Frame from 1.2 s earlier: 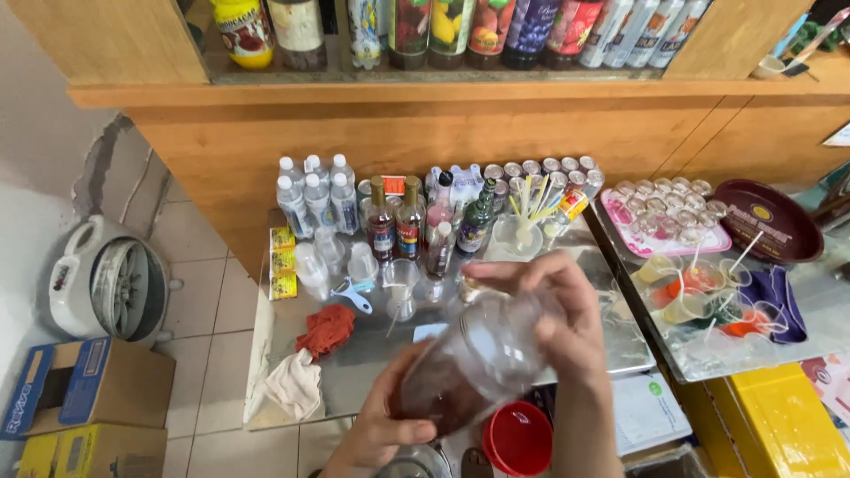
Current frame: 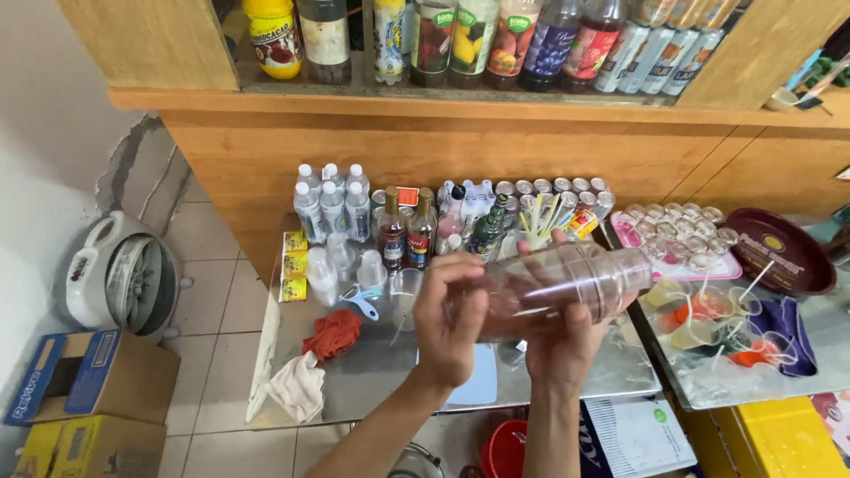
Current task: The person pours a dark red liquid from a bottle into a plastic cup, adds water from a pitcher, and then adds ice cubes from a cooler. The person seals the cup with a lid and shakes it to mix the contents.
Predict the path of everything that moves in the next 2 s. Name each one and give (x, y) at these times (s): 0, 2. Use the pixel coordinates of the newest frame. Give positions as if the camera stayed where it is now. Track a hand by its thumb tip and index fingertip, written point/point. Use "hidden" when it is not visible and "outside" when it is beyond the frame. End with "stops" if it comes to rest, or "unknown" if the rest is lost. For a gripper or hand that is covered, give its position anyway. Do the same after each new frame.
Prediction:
clear plastic cocktail shaker with lid: (547, 291) (554, 219)
left hand: (479, 290)/(480, 274) (255, 273)/(250, 247)
right hand: (571, 307)/(622, 261) (575, 239)/(631, 184)

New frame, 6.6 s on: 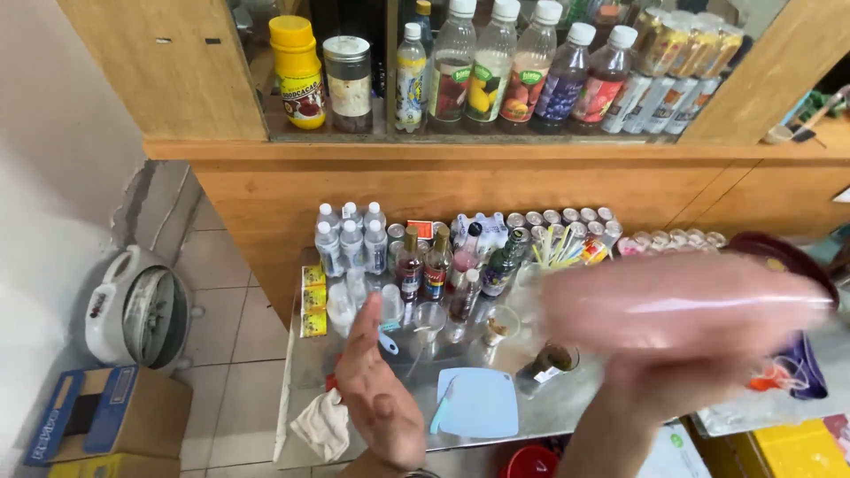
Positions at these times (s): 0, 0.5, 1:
clear plastic cocktail shaker with lid: (680, 307) (668, 297) (635, 307)
left hand: (383, 397)/(373, 333) (387, 396)/(375, 331) (426, 429)/(396, 350)
right hand: (711, 336)/(727, 303) (685, 330)/(700, 309) (677, 339)/(660, 314)

